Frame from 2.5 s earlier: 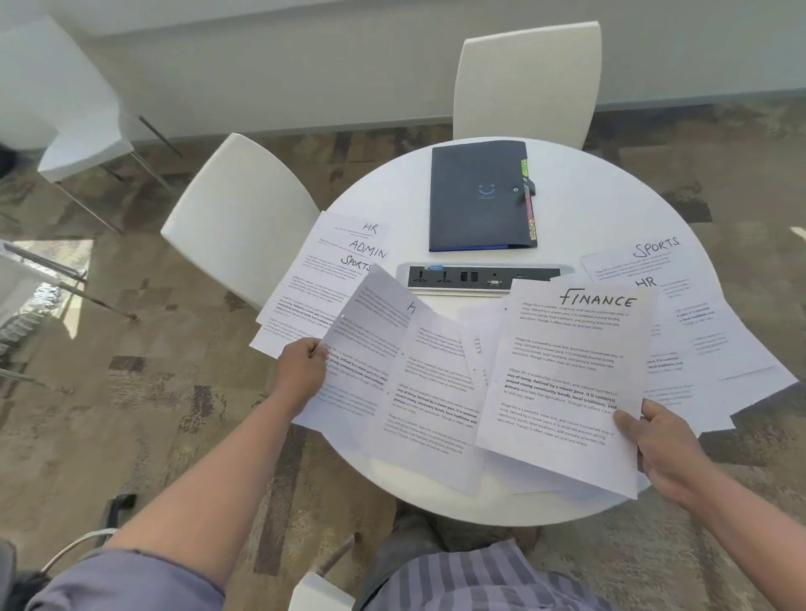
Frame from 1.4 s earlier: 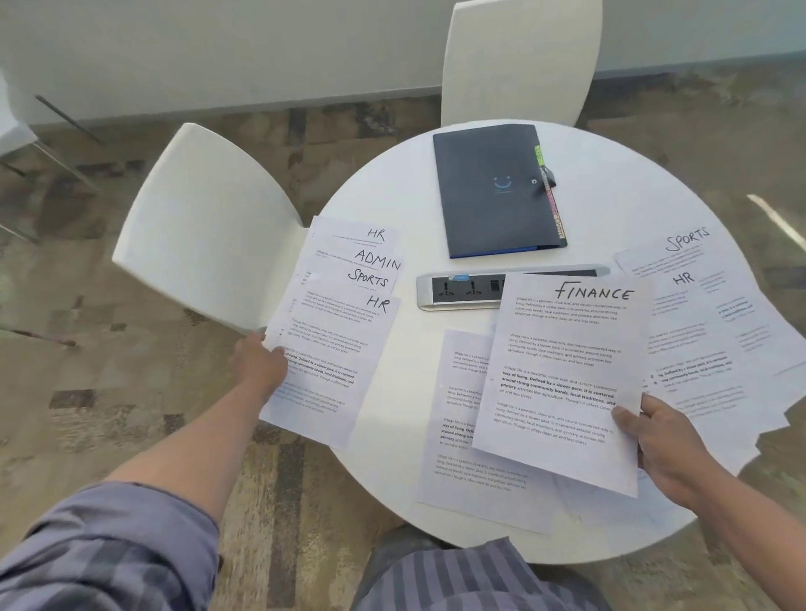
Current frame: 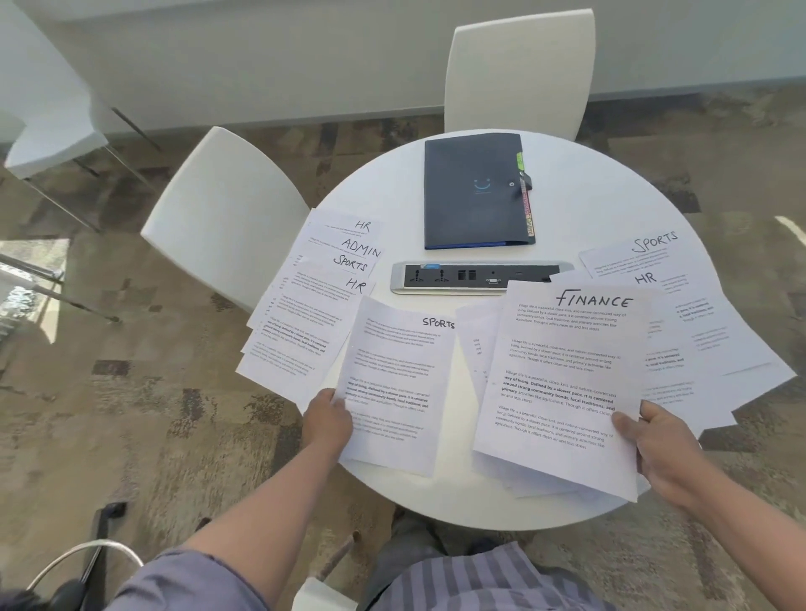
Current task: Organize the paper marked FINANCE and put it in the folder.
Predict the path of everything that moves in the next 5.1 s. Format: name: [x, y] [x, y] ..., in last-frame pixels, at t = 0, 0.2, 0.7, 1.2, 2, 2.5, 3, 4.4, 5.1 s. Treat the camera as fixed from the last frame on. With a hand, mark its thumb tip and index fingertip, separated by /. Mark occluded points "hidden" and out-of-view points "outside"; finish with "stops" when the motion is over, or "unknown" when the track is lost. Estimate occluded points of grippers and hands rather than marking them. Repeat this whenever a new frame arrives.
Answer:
paper marked FINANCE: [564, 383] [545, 378] [516, 365] [523, 362] [595, 384] [666, 422] [678, 428] [607, 388] [589, 380]
paper marked SPORTS: [394, 384] [365, 374] [316, 370] [322, 364] [332, 364] [329, 345] stops
paper marked ADMIN: hidden hidden hidden hidden [507, 372] [538, 394] [545, 398] [393, 417] [370, 397]
left hand: [334, 400]/[343, 400] [302, 389]/[312, 389] [253, 362]/[261, 363] [341, 376]/[316, 329] [414, 381]/[387, 346] [522, 382]/[482, 372] [518, 397]/[486, 383] [359, 379]/[362, 369] [350, 356]/[337, 331]
right hand: [615, 416]/[605, 404] [595, 409]/[587, 399] [558, 395]/[551, 386] [567, 394]/[560, 384] [648, 429]/[638, 414] [723, 475]/[712, 460] [739, 477]/[727, 463] [654, 428]/[645, 415] [641, 423]/[633, 410]

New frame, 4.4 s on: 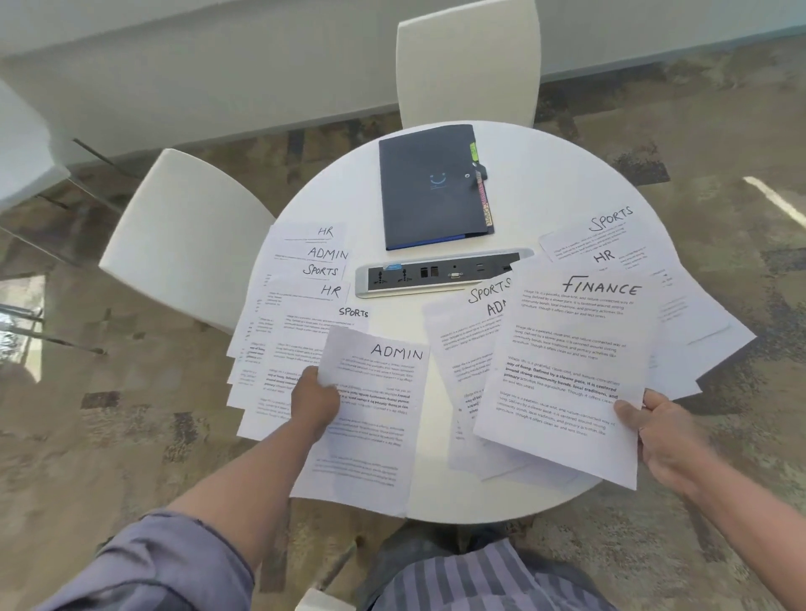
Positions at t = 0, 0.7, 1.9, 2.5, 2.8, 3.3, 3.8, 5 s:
paper marked FINANCE: [569, 370] [551, 364] [657, 368] [606, 353] [567, 358] [564, 360] [591, 368] [661, 366]
paper marked ADMIN: [363, 422] [340, 404] [367, 342] stops
paper marked ADMIN: [472, 359] [472, 359] [500, 386] [409, 422] [369, 438] [355, 432] [344, 433] [344, 432]
paper marked SPORTS: [447, 330] [447, 330] [447, 330] [447, 330] [447, 330] [447, 330] [447, 330] [492, 367]
left hand: [326, 389]/[329, 378] [317, 366]/[302, 342] [469, 376]/[450, 373] [356, 405]/[364, 401] [318, 418]/[325, 410] [304, 406]/[303, 389] [322, 402]/[303, 374] [493, 357]/[444, 363]
right hand: [616, 405]/[607, 393] [600, 402]/[593, 390] [720, 399]/[707, 387] [655, 383]/[646, 371] [618, 388]/[609, 377] [616, 392]/[607, 380] [646, 401]/[636, 389] [728, 397]/[714, 386]

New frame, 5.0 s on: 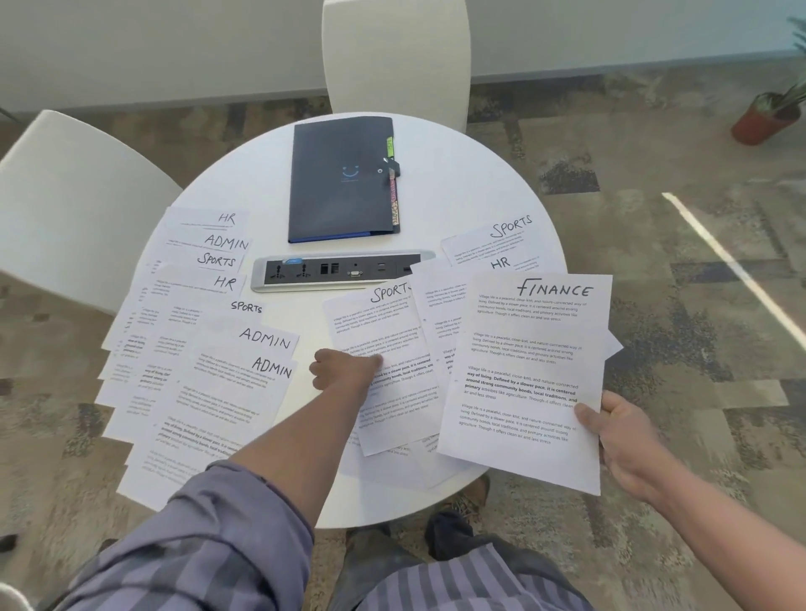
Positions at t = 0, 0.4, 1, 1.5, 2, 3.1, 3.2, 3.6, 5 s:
paper marked FINANCE: [526, 375] [521, 376] [440, 361] [416, 369] [434, 371] [538, 381] [554, 384] [565, 373] [469, 356]
paper marked SPORTS: [390, 368] [388, 362] [198, 406] [176, 388] [176, 378] [158, 379] stops
paper marked FINANCE in bold: hidden hidden [354, 365] [354, 365] [354, 365] [402, 386] [410, 385] [415, 391] [304, 426]
left hand: [381, 359]/[333, 364] [356, 354]/[349, 357] [148, 380]/[159, 381] [115, 365]/[123, 357] [127, 359]/[122, 345] [398, 377]/[377, 366] [403, 376]/[371, 368] [422, 379]/[371, 385] [261, 400]/[270, 400]
right hand: [578, 407]/[568, 396] [572, 406]/[562, 393] [481, 389]/[475, 378] [455, 401]/[448, 389] [469, 407]/[461, 395] [587, 416]/[579, 404] [600, 418]/[592, 407] [615, 404]/[607, 394] [515, 380]/[508, 368]

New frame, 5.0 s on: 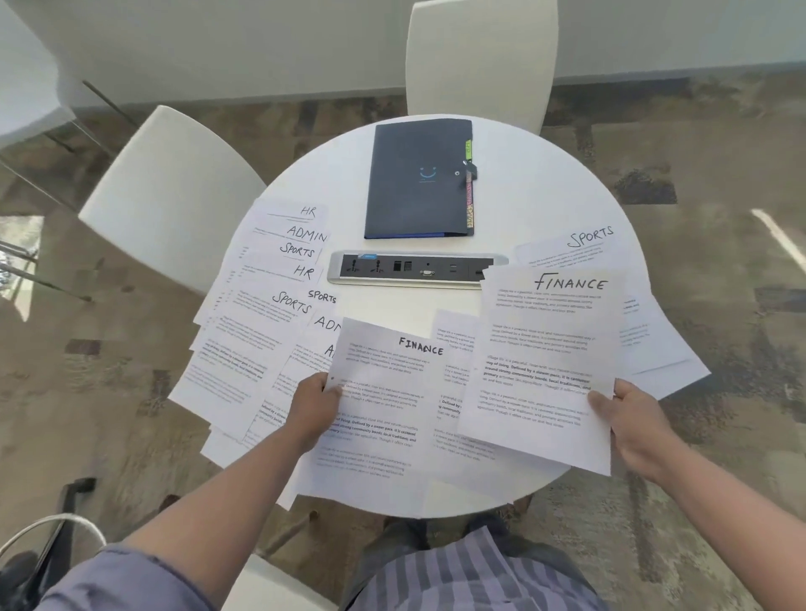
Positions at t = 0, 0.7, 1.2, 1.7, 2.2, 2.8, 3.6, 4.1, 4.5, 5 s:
paper marked FINANCE: [542, 365] [508, 356] [499, 374] hidden hidden hidden hidden hidden hidden hidden
paper marked FINANCE in bold: [374, 416] [373, 363] [415, 365] [421, 315] [424, 372] [432, 373] [573, 382] [571, 380] [576, 387] [520, 368]
paper marked HR: [451, 409] [451, 409] [451, 409] [451, 409] [451, 409] [451, 409] [429, 412] [426, 414] [427, 415] [266, 402]
left hand: [336, 386]/[344, 386] [329, 327]/[339, 324] [364, 343]/[367, 334] [353, 328]/[353, 311] [362, 385]/[371, 369] [388, 395]/[396, 381] [423, 462]/[405, 409] [418, 424]/[375, 404] [381, 403]/[384, 406] [204, 402]/[214, 398]
right hand: [591, 396]/[583, 383] [533, 382]/[525, 370] [487, 391]/[471, 379] [479, 372]/[466, 347] [475, 387]/[459, 370] [477, 382]/[467, 361] [607, 405]/[606, 386] [607, 404]/[602, 385] [607, 410]/[603, 391] [548, 388]/[546, 370]

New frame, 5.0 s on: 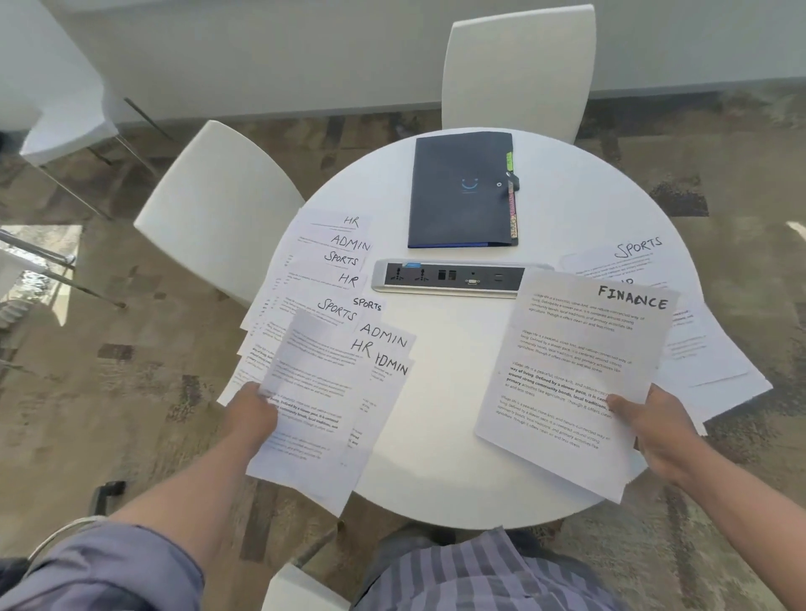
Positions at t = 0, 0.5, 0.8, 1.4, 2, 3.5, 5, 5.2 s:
paper marked FINANCE in bold: [576, 378] [549, 377] [558, 379] [569, 399] [511, 396] [471, 387] [489, 399] [496, 397]
paper marked HR: [315, 407] [298, 396] stops
paper marked HR: [674, 378] [674, 378] [674, 378] [674, 378] [617, 354] [560, 382] [567, 395] [567, 395]
paper marked SPORTS: [633, 265] [633, 265] [633, 265] [633, 265] [633, 265] [633, 265] [643, 313] [644, 314]
left hand: [258, 406]/[266, 402] [257, 376]/[247, 366] [312, 375]/[284, 348] [513, 388]/[501, 391] [481, 413]/[478, 404] [447, 413]/[442, 400] [467, 414]/[463, 407] [472, 412]/[467, 404]
right hand: [607, 399]/[605, 380] [578, 400]/[580, 383] [586, 403]/[589, 385] [613, 417]/[602, 398] [657, 388]/[681, 369] [605, 418]/[608, 420] [719, 348]/[719, 347] [728, 351]/[718, 344]

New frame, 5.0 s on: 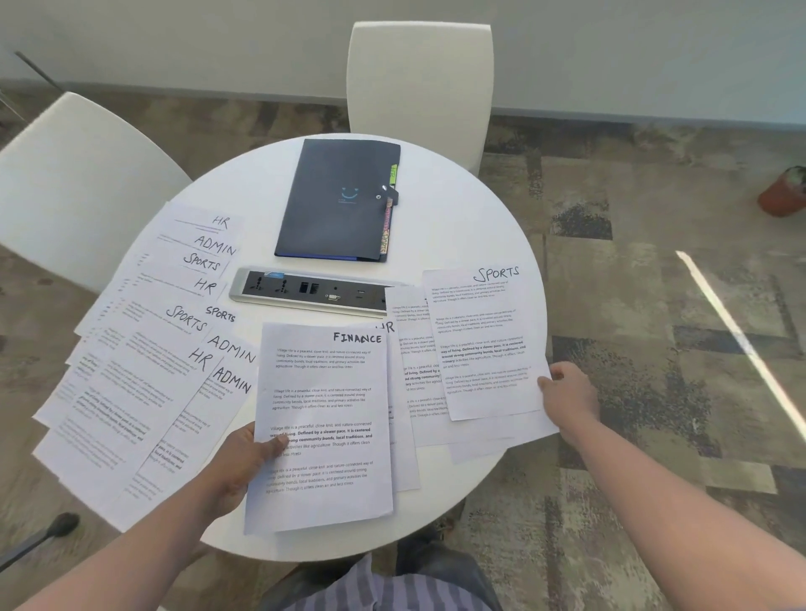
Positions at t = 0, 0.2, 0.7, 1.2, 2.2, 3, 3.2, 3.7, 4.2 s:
paper marked FINANCE in bold: [321, 423] [328, 421] [329, 428] [336, 425] [345, 413] [316, 373] [321, 387] [318, 412] [306, 422]
paper marked SPORTS: [485, 340] [483, 342] [486, 345] [487, 344] [487, 342] [456, 343] [425, 382] [394, 432] [390, 434]
left hand: [289, 441]/[294, 431] [294, 439]/[297, 429] [296, 444]/[299, 433] [305, 443]/[307, 431] [313, 434]/[313, 423] [280, 409]/[285, 390] [287, 421]/[294, 403] [288, 441]/[289, 427] [275, 449]/[277, 435]
right hand: [545, 378]/[548, 378] [550, 383]/[545, 375] [526, 388]/[552, 389] [523, 406]/[544, 403] [556, 396]/[554, 397] [527, 416]/[525, 407] [485, 444]/[484, 435] [426, 496]/[427, 480] [407, 530]/[411, 519]

